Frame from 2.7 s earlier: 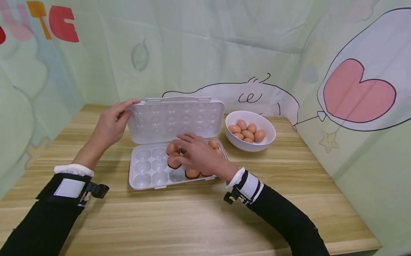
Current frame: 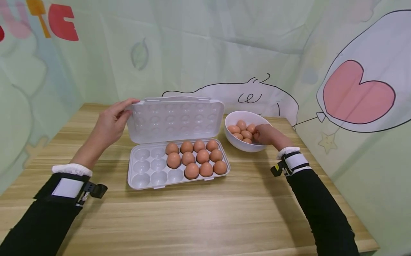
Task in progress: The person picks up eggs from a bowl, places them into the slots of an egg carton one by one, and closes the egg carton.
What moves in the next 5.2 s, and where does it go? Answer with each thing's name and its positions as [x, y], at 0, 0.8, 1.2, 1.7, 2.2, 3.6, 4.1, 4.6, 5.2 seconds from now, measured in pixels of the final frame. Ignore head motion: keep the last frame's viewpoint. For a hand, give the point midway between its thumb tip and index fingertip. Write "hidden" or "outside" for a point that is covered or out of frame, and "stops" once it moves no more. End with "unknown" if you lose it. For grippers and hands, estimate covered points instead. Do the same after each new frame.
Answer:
brown egg: [258, 137] [259, 138] [261, 133] [260, 127] [243, 125] [183, 158] [178, 168] [175, 173] [175, 174]
right hand: [249, 137] [251, 138] [248, 133] [250, 121] [231, 123] [173, 159] [167, 171] [166, 175] [167, 177]

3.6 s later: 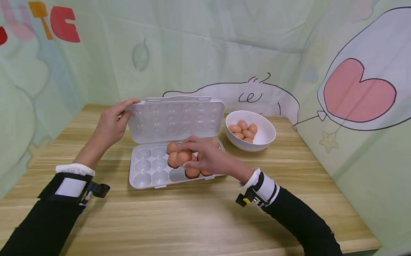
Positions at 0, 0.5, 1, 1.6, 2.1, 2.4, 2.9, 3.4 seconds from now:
brown egg: [184, 157] [179, 168] [176, 173] stops
right hand: [174, 159] [168, 170] [167, 175] [168, 177] [167, 176] [168, 175] [172, 159] [193, 146]

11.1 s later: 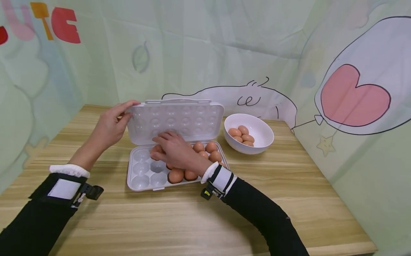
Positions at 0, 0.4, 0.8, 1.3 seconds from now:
right hand: [147, 147] [154, 145] [177, 141] [204, 134]

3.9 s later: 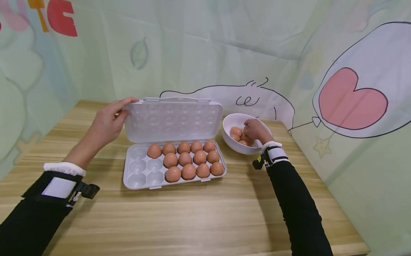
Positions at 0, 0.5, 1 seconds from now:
brown egg: [247, 130] [252, 121] [241, 111]
right hand: [237, 127] [242, 118] [232, 109]

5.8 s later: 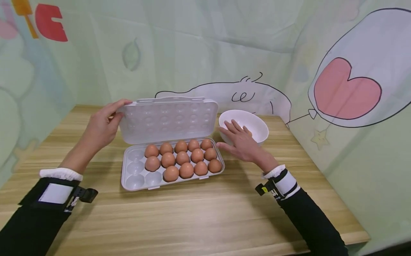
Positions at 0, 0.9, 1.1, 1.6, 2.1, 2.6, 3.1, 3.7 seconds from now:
brown egg: [233, 127] [233, 127] [233, 127] [233, 127] [233, 125] [233, 124] [237, 116] [223, 108]
right hand: [211, 136] [229, 123] [226, 122] [222, 126] [221, 128] [223, 128] [227, 112] [217, 104]

